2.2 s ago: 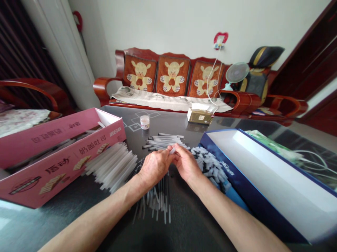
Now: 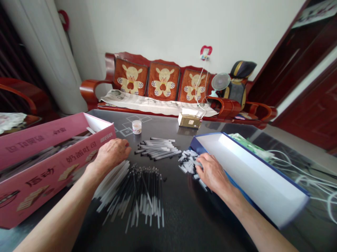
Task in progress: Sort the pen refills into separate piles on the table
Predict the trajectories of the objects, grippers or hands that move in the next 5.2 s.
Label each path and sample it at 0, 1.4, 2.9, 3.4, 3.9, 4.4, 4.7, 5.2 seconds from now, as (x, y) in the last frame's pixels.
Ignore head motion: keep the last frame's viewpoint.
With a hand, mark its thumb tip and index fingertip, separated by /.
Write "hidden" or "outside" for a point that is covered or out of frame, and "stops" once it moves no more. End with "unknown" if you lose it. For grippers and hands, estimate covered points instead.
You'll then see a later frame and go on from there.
translucent white pen barrel: hidden (156, 142) (139, 157) stops
left hand: (129, 147)/(127, 149) (153, 151)/(154, 145) (157, 155)/(153, 157) (157, 156)/(153, 157) stops
right hand: (197, 164)/(194, 162) (164, 151)/(158, 145) (160, 150)/(160, 154) stops

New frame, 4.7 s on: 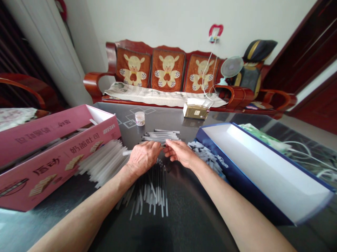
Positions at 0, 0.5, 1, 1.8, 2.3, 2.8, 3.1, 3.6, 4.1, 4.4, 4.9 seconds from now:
translucent white pen barrel: (143, 149) (143, 149) (143, 147) (136, 147) (133, 149) (137, 148) (135, 146) (143, 136) (146, 130) (159, 135) (163, 145)
thin black pen refill: hidden hidden hidden hidden hidden hidden hidden (160, 176) (162, 137) hidden hidden
left hand: (161, 148)/(157, 150) (161, 149)/(157, 151) (159, 147)/(157, 149) (161, 148)/(158, 148) (161, 147)/(158, 148) (162, 149)/(160, 148) (157, 147)/(159, 143) (147, 137)/(155, 134) (148, 130)/(144, 130) (156, 140)/(158, 138) (162, 147)/(156, 151)
right hand: (164, 141)/(164, 146) (164, 142)/(163, 145) (164, 143)/(164, 145) (177, 146)/(174, 145) (197, 147)/(192, 149) (166, 148)/(162, 143) (171, 147)/(166, 147) (159, 171)/(157, 171) (171, 135)/(169, 138) (177, 134)/(177, 135) (168, 138)/(168, 141)

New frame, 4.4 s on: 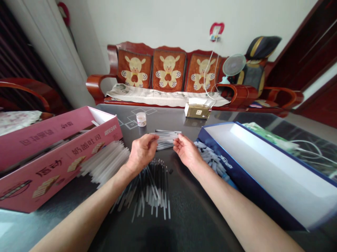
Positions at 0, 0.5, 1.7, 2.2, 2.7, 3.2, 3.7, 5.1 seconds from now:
translucent white pen barrel: (161, 135) (164, 145) (161, 152) (165, 146) (166, 147) (147, 139) hidden hidden
left hand: (157, 140)/(159, 138) (164, 148)/(158, 151) (169, 145)/(168, 154) (168, 148)/(163, 153) (169, 149)/(168, 158) (149, 140)/(150, 140) (122, 143)/(122, 144) (142, 141)/(141, 143)
right hand: (178, 134)/(179, 135) (169, 138)/(169, 141) (169, 139)/(167, 138) (169, 138)/(168, 141) (175, 135)/(174, 136) (171, 141)/(168, 142) (168, 142)/(166, 141) (181, 139)/(177, 137)

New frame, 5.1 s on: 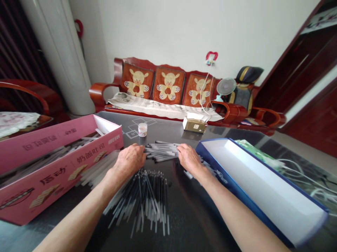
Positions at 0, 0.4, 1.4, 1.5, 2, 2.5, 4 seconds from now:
translucent white pen barrel: hidden hidden (154, 146) (154, 148) (154, 154) (145, 160) (145, 161)
left hand: (144, 153)/(143, 154) (146, 154)/(144, 157) (158, 145)/(158, 138) (157, 147)/(159, 139) (161, 156)/(161, 152) (161, 159)/(159, 160) (163, 160)/(158, 161)
right hand: (180, 152)/(176, 150) (180, 145)/(176, 143) (155, 168)/(152, 168) (159, 164)/(155, 165) (169, 151)/(167, 155) (166, 153)/(165, 159) (167, 154)/(165, 157)

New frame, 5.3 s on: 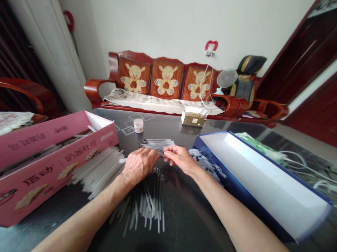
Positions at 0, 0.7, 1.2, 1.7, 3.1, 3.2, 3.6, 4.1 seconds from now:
translucent white pen barrel: (140, 157) (140, 157) (140, 157) (137, 156) (159, 142) (159, 143) (161, 150) (160, 153)
left hand: (158, 156)/(153, 157) (158, 156)/(156, 155) (158, 158)/(160, 153) (158, 157)/(154, 158) (154, 146)/(151, 143) (155, 149)/(155, 147) (161, 155)/(156, 159) (161, 156)/(158, 156)
right hand: (165, 151)/(164, 152) (168, 152)/(165, 151) (166, 154)/(164, 156) (164, 156)/(158, 154) (174, 138)/(175, 139) (177, 137)/(178, 138) (166, 144)/(165, 144) (163, 148)/(162, 148)

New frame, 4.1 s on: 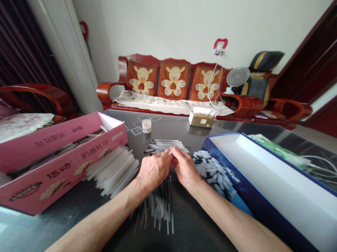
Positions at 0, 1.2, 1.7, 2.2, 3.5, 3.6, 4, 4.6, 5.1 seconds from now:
translucent white pen barrel: (169, 153) (169, 154) (166, 160) hidden hidden hidden hidden hidden hidden
translucent white pen barrel: hidden hidden hidden hidden hidden hidden hidden (149, 143) (164, 141)
left hand: (170, 156)/(167, 157) (172, 158)/(170, 164) (175, 150)/(178, 158) (131, 145)/(133, 148) (148, 148)/(147, 150) (154, 151)/(152, 155) (156, 153)/(153, 158) (152, 133)/(154, 136) (163, 149)/(163, 146)
right hand: (172, 148)/(171, 149) (172, 148)/(171, 147) (187, 139)/(185, 139) (174, 151)/(170, 151) (194, 153)/(191, 152) (184, 153)/(181, 151) (178, 153)/(177, 152) (155, 160)/(156, 160) (177, 140)/(173, 144)

